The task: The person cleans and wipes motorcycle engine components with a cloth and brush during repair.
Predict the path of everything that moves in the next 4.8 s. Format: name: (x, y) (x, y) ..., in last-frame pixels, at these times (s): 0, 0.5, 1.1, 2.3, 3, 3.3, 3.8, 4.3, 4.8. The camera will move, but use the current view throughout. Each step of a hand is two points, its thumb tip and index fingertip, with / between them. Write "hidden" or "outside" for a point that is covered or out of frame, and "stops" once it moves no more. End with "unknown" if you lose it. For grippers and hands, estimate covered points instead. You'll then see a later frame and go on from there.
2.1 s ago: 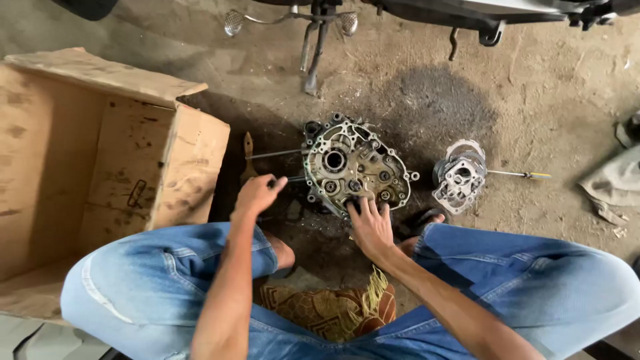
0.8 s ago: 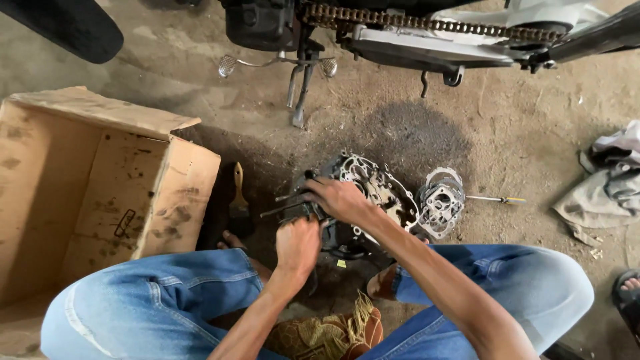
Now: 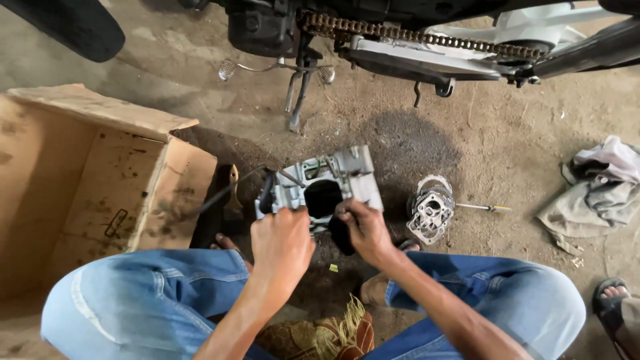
silver engine crankcase: (320, 192) (316, 201) (333, 198) (295, 212) (319, 209) stops
dark wiping cloth: (340, 233) (354, 241) (368, 221) (328, 203) (353, 209) (356, 206) (374, 216) (363, 205) (347, 217)
left hand: (307, 234)/(301, 224) (326, 241)/(296, 196) (321, 218)/(305, 175) (301, 237)/(297, 237) (303, 212)/(296, 208) (304, 209)/(292, 188) (304, 217)/(293, 196) (307, 219)/(290, 187) (288, 216)/(271, 190)
right hand: (346, 214)/(341, 212) (363, 226)/(353, 220) (374, 210)/(377, 191) (325, 204)/(318, 193) (348, 210)/(348, 193) (353, 209)/(350, 191) (375, 218)/(381, 184) (366, 216)/(373, 183) (353, 217)/(349, 202)

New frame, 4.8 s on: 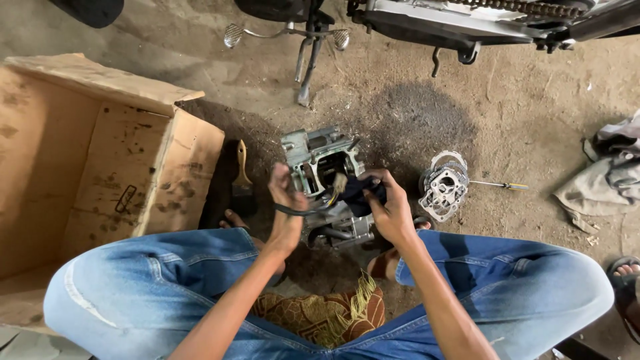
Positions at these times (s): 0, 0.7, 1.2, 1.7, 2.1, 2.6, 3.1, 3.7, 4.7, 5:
silver engine crankcase: (328, 186) (334, 193) (326, 187) (326, 193) (322, 191) (316, 192) (329, 198) (325, 197) stops
dark wiping cloth: (361, 194) (358, 215) (356, 190) (362, 192) (352, 196) (337, 179) (413, 167) (361, 194) (347, 188) (356, 197)
left hand: (299, 191)/(282, 164) (317, 174)/(296, 143) (296, 158)/(263, 148) (293, 165)/(263, 153) (290, 170)/(269, 159) (284, 175)/(250, 177) (293, 180)/(267, 169) (294, 180)/(271, 173) stops
right hand: (367, 194)/(364, 178) (372, 220)/(367, 203) (366, 190)/(368, 177) (372, 172)/(369, 175) (364, 184)/(366, 172) (358, 185)/(363, 181) (431, 174)/(453, 144) (366, 195)/(360, 179) (356, 193)/(352, 184) (357, 196)/(356, 181)

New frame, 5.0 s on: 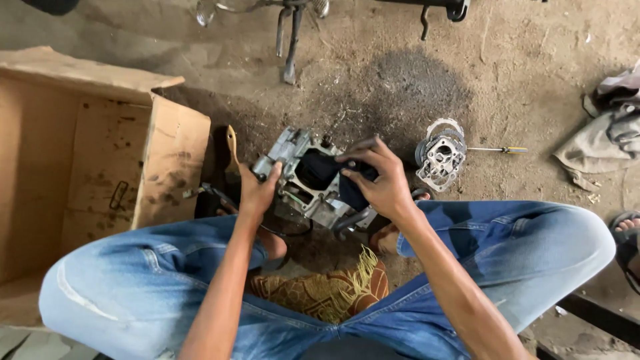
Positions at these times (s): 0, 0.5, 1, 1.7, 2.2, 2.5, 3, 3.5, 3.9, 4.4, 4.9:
dark wiping cloth: (342, 178) (332, 162) (339, 155) (346, 152) (338, 179) (331, 198) (354, 188) (333, 216) (359, 176) (398, 169) (356, 168)
right hand: (343, 176)/(340, 161) (344, 173)/(352, 161) (344, 175)/(340, 161) (353, 182)/(358, 166) (345, 207)/(337, 182) (344, 226)/(332, 200) (342, 207)/(329, 186) (347, 251)/(327, 236) (363, 205)/(354, 175) (404, 167)/(405, 160) (356, 206)/(350, 182)

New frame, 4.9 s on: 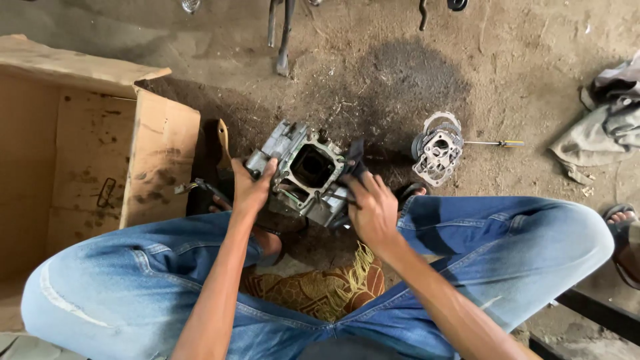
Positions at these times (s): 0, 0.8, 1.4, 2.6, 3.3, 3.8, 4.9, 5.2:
dark wiping cloth: (354, 163) (357, 177) (350, 170) (364, 180) (351, 169) (358, 179) (356, 159) (345, 151)
left hand: (275, 162)/(253, 158) (273, 164)/(253, 161) (276, 164)/(254, 160) (275, 163)/(253, 161) (274, 166)/(251, 163) (282, 172)/(252, 165) (283, 175)/(251, 166) (285, 177)/(254, 168)
right hand: (354, 203)/(347, 178) (349, 182)/(354, 165) (344, 191)/(355, 174) (355, 171)/(361, 160) (348, 179)/(348, 152) (365, 176)/(364, 148) (356, 160)/(357, 148) (335, 157)/(342, 144)

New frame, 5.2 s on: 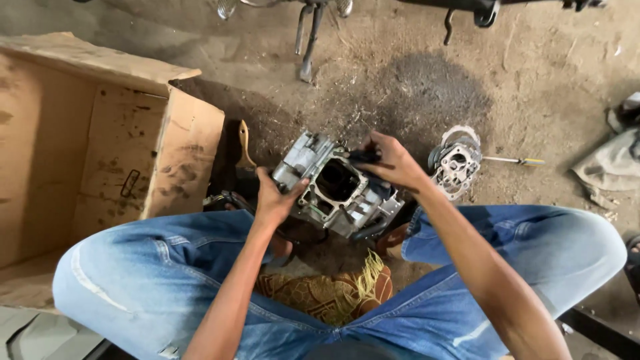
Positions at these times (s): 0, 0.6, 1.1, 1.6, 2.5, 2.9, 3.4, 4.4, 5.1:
dark wiping cloth: (367, 160) (366, 161) (366, 150) (339, 171) (343, 165) (340, 163) (337, 164) (346, 167) (351, 155)
right hand: (356, 166)/(364, 153) (357, 168)/(361, 157) (362, 146)/(354, 131) (347, 160)/(337, 147) (352, 166)/(350, 145) (344, 162)/(339, 144) (341, 162)/(336, 149) (346, 163)/(349, 146) (351, 156)/(357, 141)

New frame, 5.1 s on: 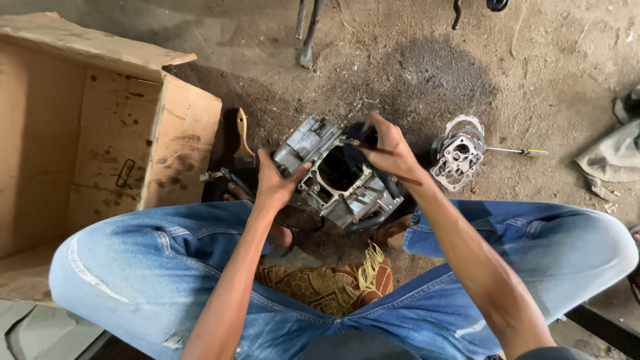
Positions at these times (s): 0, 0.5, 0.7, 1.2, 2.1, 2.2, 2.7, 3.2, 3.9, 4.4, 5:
dark wiping cloth: (354, 146) (370, 151) (386, 157) (365, 183) (368, 183) (367, 186) (336, 217) (322, 205) (337, 224) (341, 220) (358, 217)
right hand: (354, 147)/(360, 132) (374, 159)/(375, 146) (396, 177)/(380, 161) (373, 214)/(354, 190) (374, 215)/(357, 186) (368, 219)/(353, 189) (343, 233)/(338, 207) (326, 231)/(308, 203) (350, 244)/(340, 227) (336, 201)/(341, 190) (378, 210)/(375, 201)

